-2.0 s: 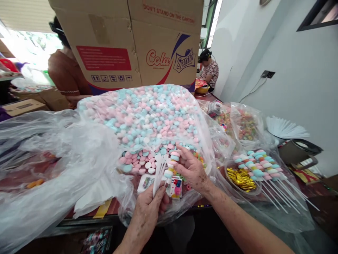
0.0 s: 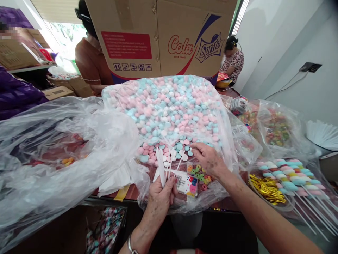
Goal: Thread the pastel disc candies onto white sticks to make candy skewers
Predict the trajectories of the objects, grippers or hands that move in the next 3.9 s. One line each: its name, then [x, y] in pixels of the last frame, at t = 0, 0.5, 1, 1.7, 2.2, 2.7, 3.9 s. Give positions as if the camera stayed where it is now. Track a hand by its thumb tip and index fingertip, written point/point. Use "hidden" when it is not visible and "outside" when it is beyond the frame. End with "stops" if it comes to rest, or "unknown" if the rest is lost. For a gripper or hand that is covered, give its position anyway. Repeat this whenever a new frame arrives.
bunch of white sticks: [162, 168] [160, 167] [163, 167] [164, 167] [165, 166] [167, 167] [173, 168]
right hand: [191, 152]/[186, 152] [187, 157]/[185, 158] [192, 154]/[190, 155] [193, 160]/[189, 161] [191, 160]/[188, 162] [191, 161]/[187, 160] [191, 159]/[186, 153]

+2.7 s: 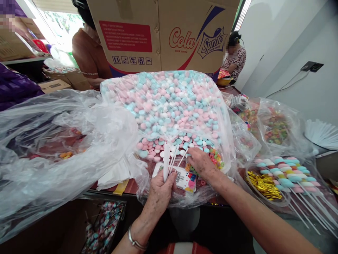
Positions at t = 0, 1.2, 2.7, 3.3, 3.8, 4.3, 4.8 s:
bunch of white sticks: [167, 162] [173, 163] [167, 162] [168, 161] [168, 162] [174, 163] [175, 164]
blue and white disc candy: hidden [191, 152] [177, 164] [178, 164] [178, 164] [182, 167] [183, 167]
right hand: [191, 157]/[186, 156] [191, 154]/[186, 149] [192, 157]/[189, 159] [195, 156]/[193, 158] [194, 158]/[192, 160] [194, 150]/[194, 148] [196, 150]/[195, 148]

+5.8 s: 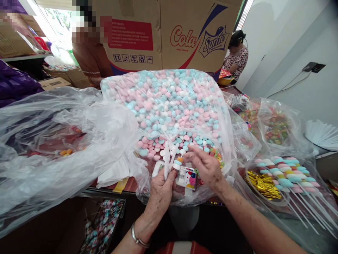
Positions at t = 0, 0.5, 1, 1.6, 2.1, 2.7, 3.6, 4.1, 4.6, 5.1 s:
blue and white disc candy: hidden hidden hidden [192, 144] [192, 146] [188, 148] [180, 159] stops
right hand: [192, 156]/[186, 146] [191, 150]/[187, 150] [186, 151]/[182, 151] [191, 143]/[192, 141] [192, 146]/[192, 142] [190, 149]/[187, 143] [185, 161]/[177, 152] [205, 157]/[203, 158] [198, 154]/[191, 155] [191, 162]/[185, 165]

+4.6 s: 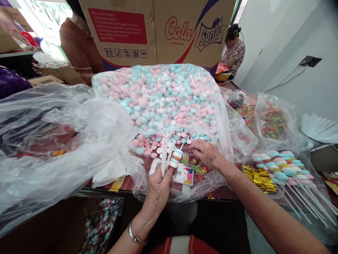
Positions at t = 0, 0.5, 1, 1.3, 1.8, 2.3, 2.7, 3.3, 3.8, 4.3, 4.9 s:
bunch of white sticks: [165, 158] [165, 158] [166, 158] [170, 160] [172, 160] [172, 160] [162, 159] [161, 158] [156, 158] stops
candy skewer on white stick: [176, 158] [176, 158] [176, 158] [179, 161] [181, 161] [181, 164] [174, 158] [173, 158] [169, 156] stops
orange ring candy: [176, 158] [176, 158] [176, 158] [179, 161] [181, 161] [181, 164] [174, 159] [173, 158] [169, 157] stops
blue and white disc candy: [177, 154] [177, 154] [178, 154] [182, 157] [183, 157] [183, 161] [175, 154] [174, 153] [170, 152] stops
yellow ring candy: hidden hidden hidden [190, 145] [188, 149] [185, 157] [178, 149] [177, 148] [172, 145] stops
left hand: [173, 167]/[174, 173] [172, 168]/[174, 174] [173, 168]/[173, 178] [174, 169]/[175, 176] [176, 170]/[176, 178] [176, 171]/[175, 184] [172, 167]/[170, 179] [172, 166]/[170, 176] stops
right hand: [194, 150]/[188, 152] [187, 159]/[181, 162] [189, 156]/[185, 159] [191, 145]/[188, 144] [190, 151]/[185, 147] [187, 160]/[181, 157] [201, 137]/[196, 131] [198, 149]/[193, 148] [184, 146]/[178, 144] [182, 150]/[178, 150] [188, 153]/[184, 154]

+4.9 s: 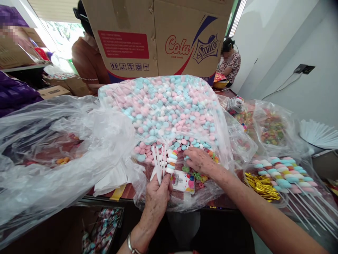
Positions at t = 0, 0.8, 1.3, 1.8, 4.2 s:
bunch of white sticks: [159, 166] [159, 166] [161, 166] [168, 165] [159, 164]
candy skewer on white stick: [171, 164] [171, 165] [174, 165] [179, 167] [305, 167]
blue and white disc candy: [170, 169] [170, 169] [173, 170] [177, 172] hidden
orange ring candy: [171, 164] [171, 165] [174, 165] [179, 167] hidden
blue and white disc candy: [172, 159] [172, 160] [175, 160] [181, 162] hidden
yellow ring candy: [174, 153] [175, 153] [178, 154] [184, 157] hidden
left hand: [170, 173]/[168, 184] [170, 173]/[169, 185] [172, 174]/[171, 183] [175, 176]/[175, 184] [177, 171]/[175, 173]
right hand: [189, 160]/[185, 161] [188, 157]/[185, 157] [186, 160]/[180, 159] [189, 149]/[188, 146] [307, 154]/[308, 153]

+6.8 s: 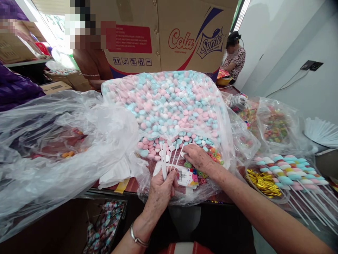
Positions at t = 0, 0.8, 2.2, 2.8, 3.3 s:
bunch of white sticks: [164, 162] [171, 163] hidden [166, 160] [168, 161]
white disc candy: hidden [192, 145] [179, 158] stops
right hand: [186, 154]/[182, 155] [192, 145]/[194, 143] [186, 159]/[179, 155] [191, 161]/[189, 163] [190, 159]/[187, 161]

